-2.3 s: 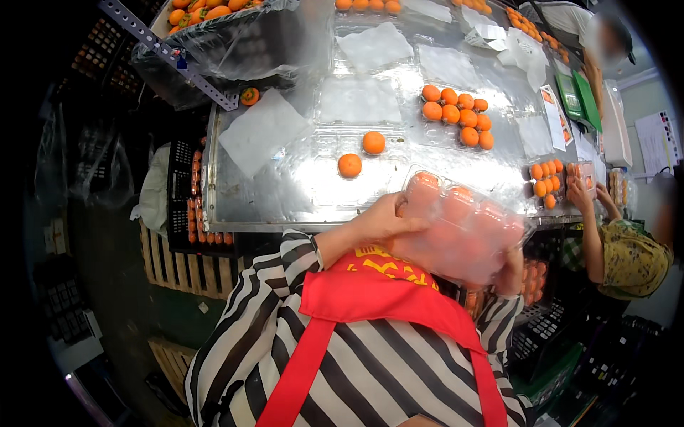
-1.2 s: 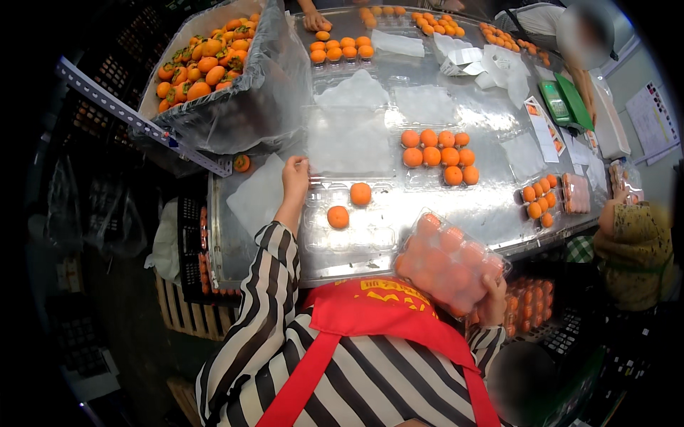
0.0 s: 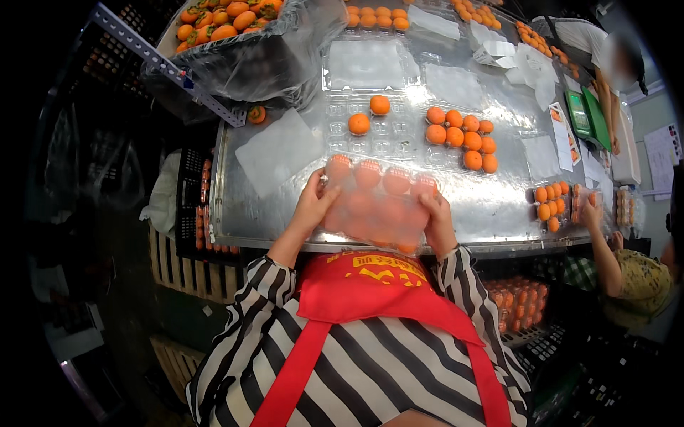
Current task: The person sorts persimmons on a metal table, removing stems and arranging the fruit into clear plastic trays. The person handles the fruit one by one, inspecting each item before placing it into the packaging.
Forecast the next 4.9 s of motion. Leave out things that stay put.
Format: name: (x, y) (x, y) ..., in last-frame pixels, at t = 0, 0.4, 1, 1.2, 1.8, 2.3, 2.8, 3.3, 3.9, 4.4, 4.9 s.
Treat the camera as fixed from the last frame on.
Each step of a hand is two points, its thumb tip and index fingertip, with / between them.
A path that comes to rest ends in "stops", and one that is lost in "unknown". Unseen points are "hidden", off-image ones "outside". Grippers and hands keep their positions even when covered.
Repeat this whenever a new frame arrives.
clear clamshell box full of persimmons: (379, 205) (368, 207) (369, 207) (369, 206) (368, 224) (408, 227) (374, 211) (361, 202) (360, 196) stops
thin white foam sheet: (378, 210) (368, 207) (371, 204) (370, 204) (368, 224) (408, 225) (376, 208) (363, 199) (360, 192) (368, 188) (366, 189)
left hand: (338, 187)/(332, 171) (330, 198)/(314, 176) (320, 207)/(318, 195) (318, 212)/(317, 198) (315, 208)/(321, 192) (352, 195)/(360, 183) (329, 207)/(326, 186) (310, 220)/(308, 210) (316, 219)/(310, 222) (326, 218)/(322, 221) (318, 205)/(319, 212)
right hand: (422, 195)/(416, 187) (406, 194)/(408, 187) (413, 204)/(420, 191) (412, 206)/(418, 194) (420, 206)/(415, 207) (444, 251)/(443, 225) (373, 262)/(369, 249) (362, 242)/(354, 240) (333, 236)/(325, 237) (337, 228)/(331, 232) (338, 230)/(332, 234)

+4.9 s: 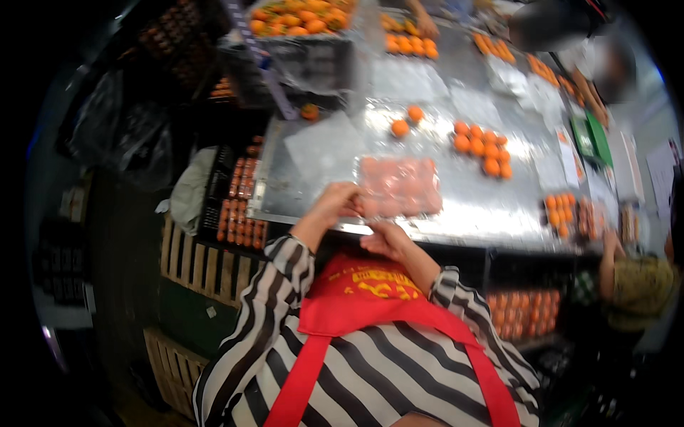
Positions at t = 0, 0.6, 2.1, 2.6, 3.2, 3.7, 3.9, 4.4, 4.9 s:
thin white foam sheet: (399, 188) (394, 190) (392, 192) (400, 193) (391, 175) (420, 145) (414, 142) (408, 141) (387, 132)
left hand: (361, 189)/(360, 197) (357, 186)/(359, 194) (354, 148)/(370, 147) (344, 146)/(338, 129) (348, 174)/(352, 152) (380, 165)/(365, 129) (401, 163)/(382, 116) (404, 153)/(394, 110) (357, 136)/(352, 105)
right hand: (372, 221)/(365, 227) (436, 213)/(437, 203) (431, 213)/(432, 204) (433, 213)/(444, 195) (429, 141)/(435, 147) (427, 115)/(435, 120) (418, 111)/(423, 107) (418, 110)/(422, 113) (430, 140)/(435, 130)

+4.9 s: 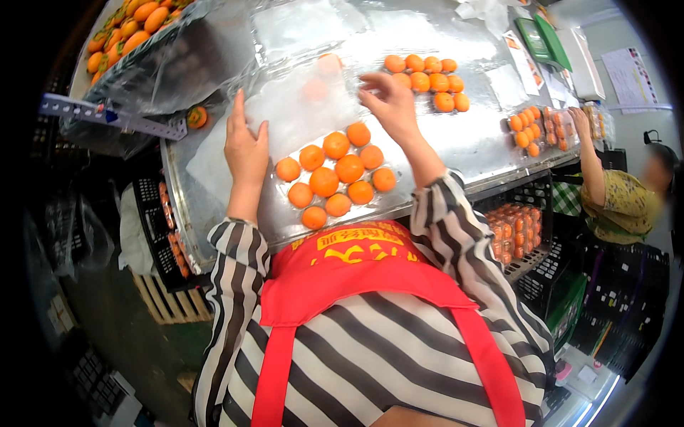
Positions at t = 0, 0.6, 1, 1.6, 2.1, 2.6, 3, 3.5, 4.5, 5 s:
large persimmon: (348, 169) (348, 169) (348, 169) (349, 167) (349, 167) (349, 170) (352, 171) (350, 171) (364, 174) (379, 148)
left hand: (261, 127)/(238, 92) (235, 137)/(198, 114) (295, 178)/(288, 162) (347, 180)/(351, 158) (344, 180)/(355, 157) (338, 182)/(357, 149) (343, 183)/(359, 153) (350, 181)/(354, 148) (330, 158)/(348, 150) (307, 354)/(340, 354)
right hand: (357, 96)/(359, 79) (367, 182)/(367, 171) (376, 179)/(374, 170) (389, 173)/(387, 161) (373, 173)/(373, 145) (373, 171)/(372, 148) (372, 173)/(368, 150) (370, 177)/(361, 147) (365, 198)/(357, 145) (404, 127)/(372, 133)

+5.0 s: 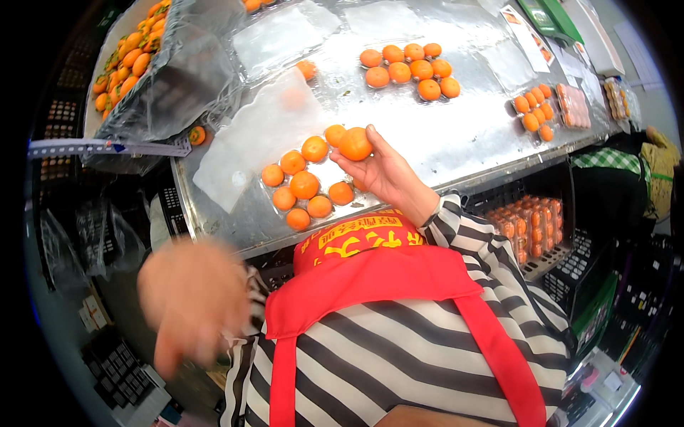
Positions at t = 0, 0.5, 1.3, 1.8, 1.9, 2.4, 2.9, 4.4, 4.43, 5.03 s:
large persimmon: (356, 144) (407, 135) (431, 154) (433, 142) stops
left hand: (189, 298)/(209, 307) outside outside outside outside outside (203, 400)/outside (370, 138)/(381, 125) (370, 137)/(380, 125) (372, 129)/(379, 124)
right hand: (383, 122)/(356, 130) (404, 126)/(399, 119) (432, 166)/(431, 139) (437, 153)/(442, 140) (441, 151)/(446, 137) (448, 117)/(450, 106) (429, 78)/(429, 66) (418, 67)/(424, 54) stops

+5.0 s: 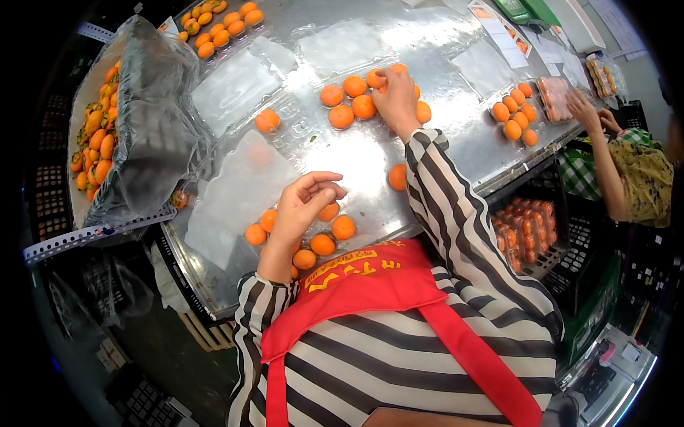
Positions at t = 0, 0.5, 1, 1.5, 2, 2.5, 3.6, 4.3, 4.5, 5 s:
large persimmon: (400, 177) (400, 177) (400, 177) (400, 177) (400, 177) (400, 177) (400, 177) (401, 177) (411, 161) (424, 129)
persimmon: (384, 93) (384, 94) (385, 95) (380, 101) (384, 103) (385, 103) (365, 113) (327, 154) (325, 151) (339, 146)
left hand: (331, 189)/(339, 178) (334, 194)/(342, 182) (336, 167)/(340, 157) (363, 112)/(362, 103) (381, 105)/(382, 95) (379, 105)/(381, 97) (353, 104)/(365, 102) (318, 146)/(327, 137) (316, 147)/(326, 135) (346, 153)/(335, 131)
right hand: (375, 91)/(376, 75) (376, 93)/(378, 74) (381, 97)/(380, 77) (389, 102)/(380, 90) (388, 107)/(379, 93) (390, 109)/(382, 96) (404, 148)/(403, 114) (404, 187)/(394, 165) (420, 158)/(404, 149) (441, 121)/(414, 119)

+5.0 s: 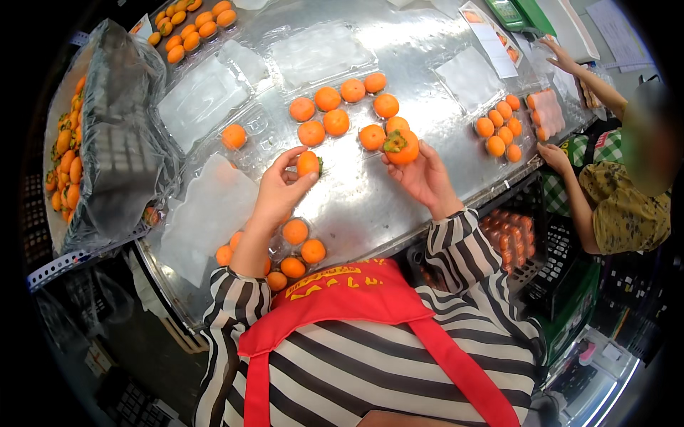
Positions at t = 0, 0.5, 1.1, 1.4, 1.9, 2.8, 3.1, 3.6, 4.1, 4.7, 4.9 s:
large persimmon: (401, 147) (383, 106) (402, 95) (402, 97) (390, 99) (367, 122) (367, 123) (361, 130) (372, 130) (351, 143) (350, 144)
persimmon: (309, 164) (321, 162) (324, 159) (324, 158) (325, 158) (327, 154) (328, 152) hidden hidden hidden hidden
left hand: (315, 175)/(306, 148) (326, 174)/(320, 143) (329, 172)/(321, 144) (330, 171)/(323, 143) (330, 173)/(324, 143) (367, 136)/(351, 112) (360, 141)/(349, 112) (359, 145)/(349, 120) (339, 138)/(340, 128) (322, 137)/(347, 129) (323, 136)/(348, 132)
right hand: (421, 140)/(391, 136) (391, 107)/(384, 89) (422, 89)/(385, 84) (422, 91)/(387, 86) (410, 94)/(390, 81) (388, 114)/(364, 103) (385, 119)/(365, 103) (369, 139)/(365, 110) (369, 151)/(380, 105) (378, 165)/(387, 121) (362, 169)/(362, 125)

